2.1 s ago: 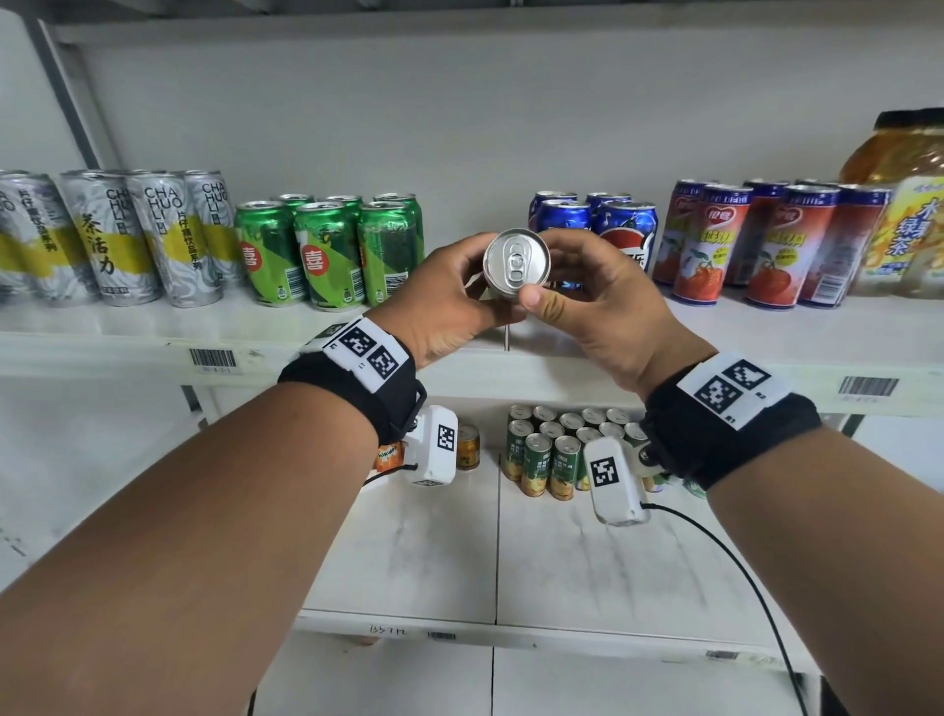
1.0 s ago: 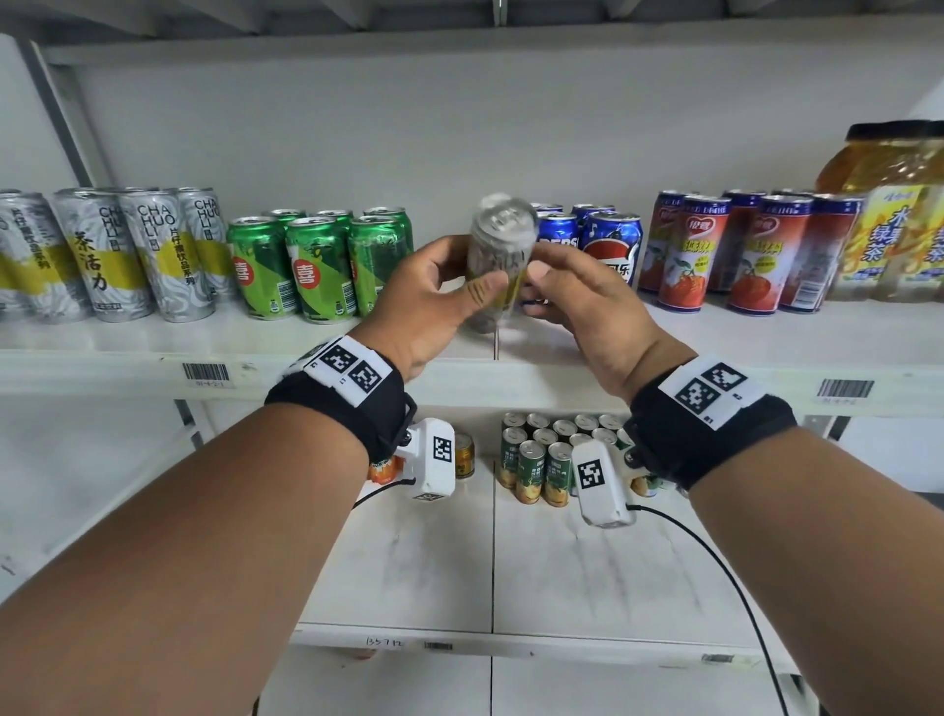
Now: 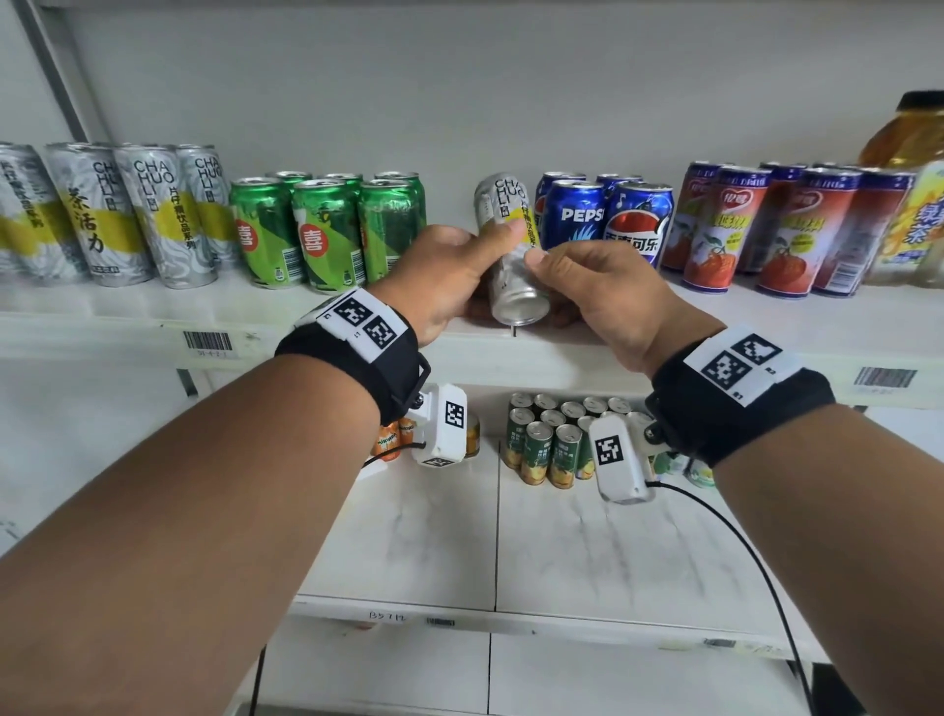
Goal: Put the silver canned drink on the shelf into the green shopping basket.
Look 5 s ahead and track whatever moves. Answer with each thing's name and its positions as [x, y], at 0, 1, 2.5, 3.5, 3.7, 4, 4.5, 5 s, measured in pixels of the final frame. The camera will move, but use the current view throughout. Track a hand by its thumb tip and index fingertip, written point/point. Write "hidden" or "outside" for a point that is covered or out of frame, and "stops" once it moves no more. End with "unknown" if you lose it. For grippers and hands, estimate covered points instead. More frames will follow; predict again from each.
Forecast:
silver and yellow tea can: [510, 251] [574, 244] hidden hidden hidden hidden [801, 247] [801, 247]
silver and yellow tea can: hidden hidden hidden outside outside [130, 186] [479, 252] [475, 243]
left hand: [515, 227]/[500, 268] [578, 291]/[568, 266] [53, 177]/[57, 169] outside outside [118, 95]/[117, 85] [432, 203]/[435, 231] [482, 300]/[478, 267]
right hand: [532, 247]/[528, 287] [559, 195]/[576, 197] [84, 171]/[104, 159] outside outside [90, 174]/[149, 166] [445, 243]/[484, 232] [447, 241]/[468, 263]

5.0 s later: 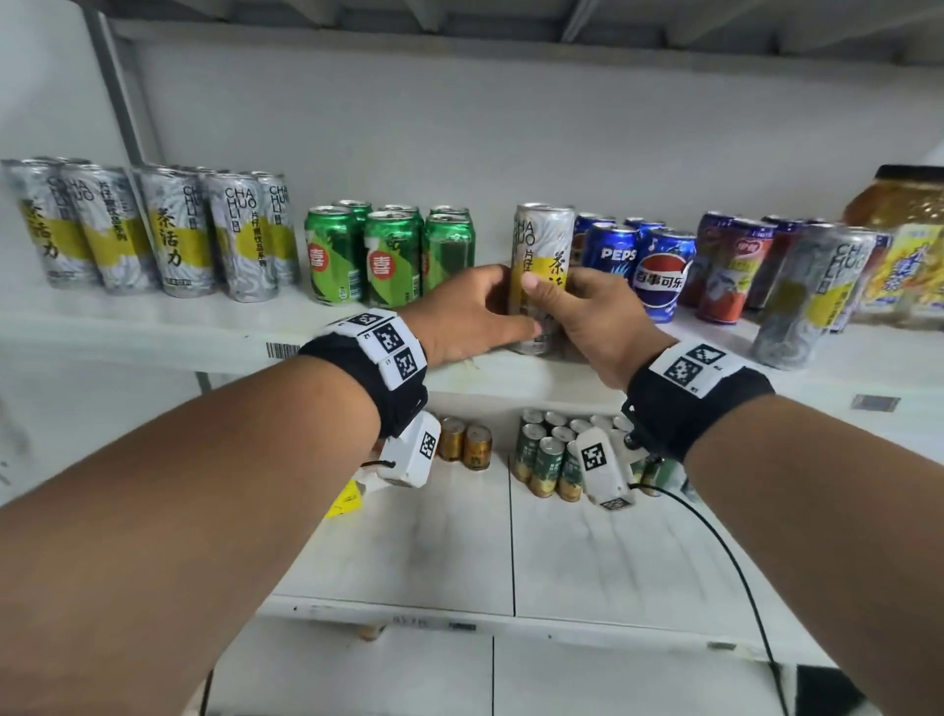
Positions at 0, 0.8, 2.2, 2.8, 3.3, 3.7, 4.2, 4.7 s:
silver and yellow tea can: [538, 276] [532, 270] [521, 288] [536, 272] [519, 291] [547, 271] [531, 279] [537, 269]
left hand: [543, 326]/[536, 296] [529, 298]/[520, 302] [527, 267]/[520, 307] [537, 327]/[522, 273] [521, 335]/[511, 275] [533, 323]/[533, 290] [538, 264]/[522, 310] [543, 277]/[527, 311]
right hand: [521, 275]/[526, 293] [540, 277]/[533, 293] [517, 309]/[514, 306] [536, 292]/[536, 271] [510, 328]/[532, 283] [565, 256]/[539, 280] [526, 318]/[525, 297] [529, 320]/[533, 290]

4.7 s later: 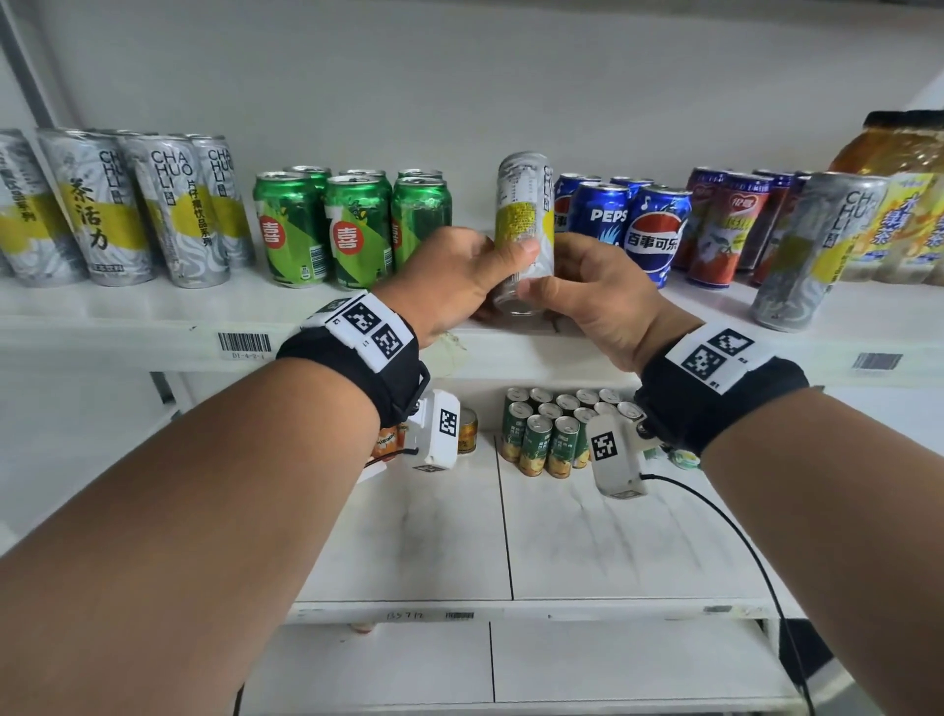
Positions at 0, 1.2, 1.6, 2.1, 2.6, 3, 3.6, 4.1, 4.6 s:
silver and yellow tea can: [817, 251] [817, 251] [845, 262] outside outside outside outside outside hidden
silver and yellow tea can: [524, 233] [672, 248] [725, 253] [848, 260] outside outside outside outside hidden
left hand: [531, 242]/[515, 282] [722, 194]/[696, 171] [777, 197]/[756, 175] [943, 199]/[917, 167] outside outside outside outside outside
right hand: [519, 292]/[520, 258] [761, 184]/[756, 178] [803, 217]/[793, 187] outside outside outside outside outside outside

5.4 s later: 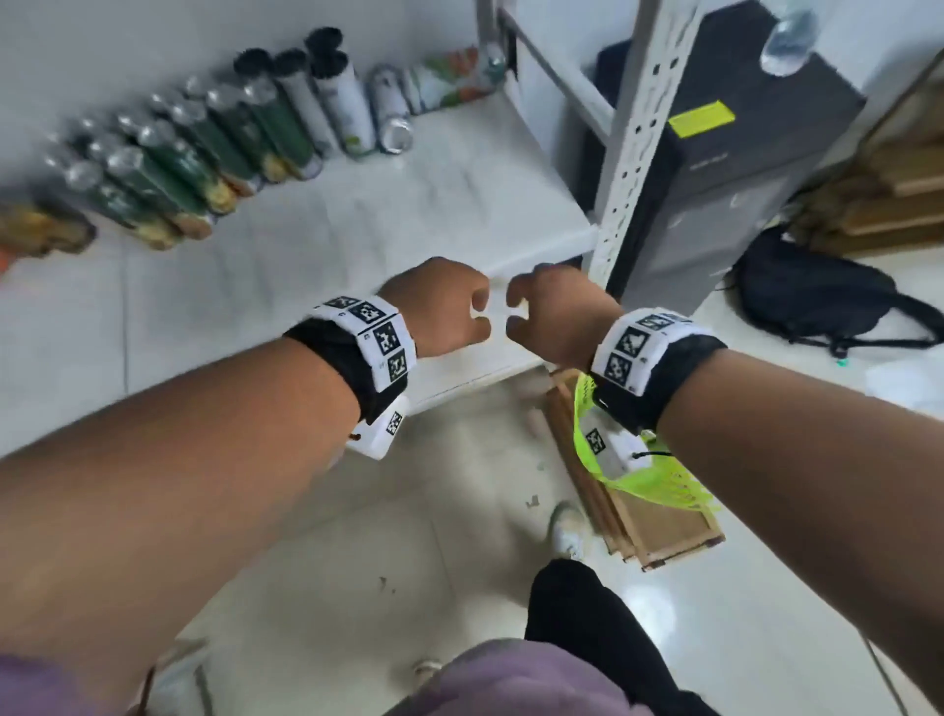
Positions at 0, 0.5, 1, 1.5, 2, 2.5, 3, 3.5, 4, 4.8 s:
left hand: [486, 323]/[478, 313] outside unknown
right hand: [509, 319]/[513, 306] outside unknown

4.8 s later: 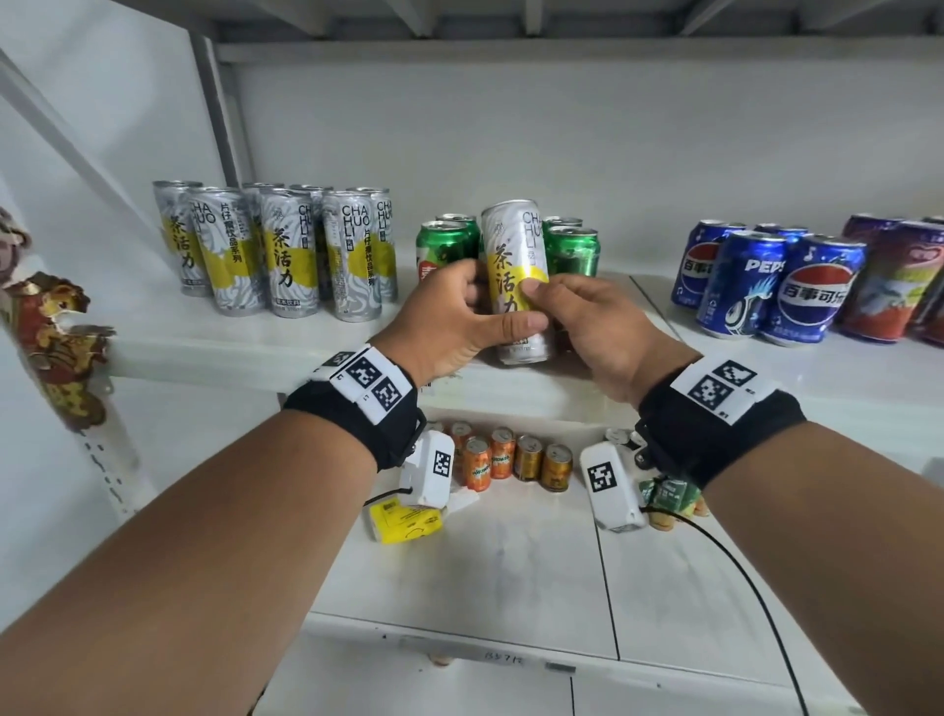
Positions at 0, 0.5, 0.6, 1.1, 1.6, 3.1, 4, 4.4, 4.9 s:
silver and yellow tea can: [516, 282] [542, 273] [538, 277] [533, 274] [540, 272] [535, 278] [549, 282] stops
left hand: [536, 321]/[514, 285] [531, 338]/[521, 279] [532, 340]/[521, 278] [539, 333]/[515, 276] [545, 346]/[520, 288] [537, 353]/[528, 286] [548, 338]/[532, 291] [541, 350]/[522, 297] [547, 351]/[527, 296]
right hand: [525, 284]/[520, 306] [531, 294]/[527, 270] [526, 299]/[525, 271] [554, 267]/[532, 269] [540, 285]/[544, 269] [524, 315]/[536, 276] [546, 282]/[545, 272] [545, 285]/[537, 284] [535, 291]/[536, 274]

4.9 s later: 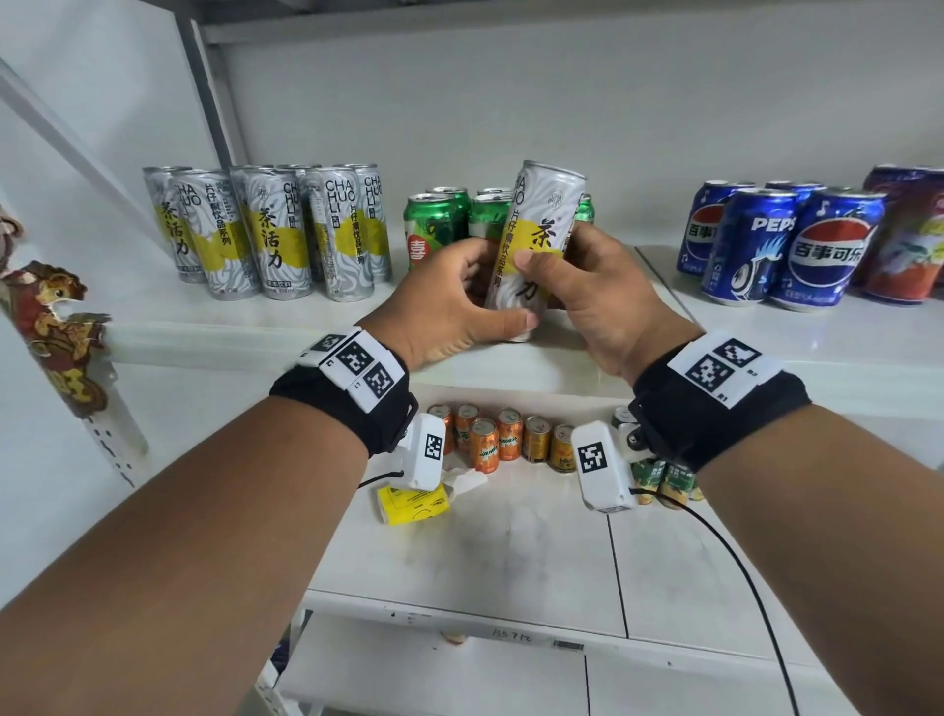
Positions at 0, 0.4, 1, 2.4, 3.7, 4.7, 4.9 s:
silver and yellow tea can: [533, 248] [529, 250] [521, 248] [272, 247] [79, 214] [188, 224] [192, 227]
silver and yellow tea can: [173, 224] [173, 224] [173, 224] [173, 224] [162, 225] [170, 83] [172, 96]
left hand: [537, 320]/[517, 265] [534, 320]/[521, 261] [528, 319]/[516, 253] [287, 250]/[257, 182] [92, 172]/[70, 148] [190, 188]/[187, 160] [191, 194]/[192, 169]
right hand: [522, 258]/[524, 240] [519, 258]/[534, 240] [513, 287]/[527, 245] [244, 161]/[267, 150] [138, 204]/[152, 176] [157, 53]/[163, 14] [158, 63]/[161, 22]

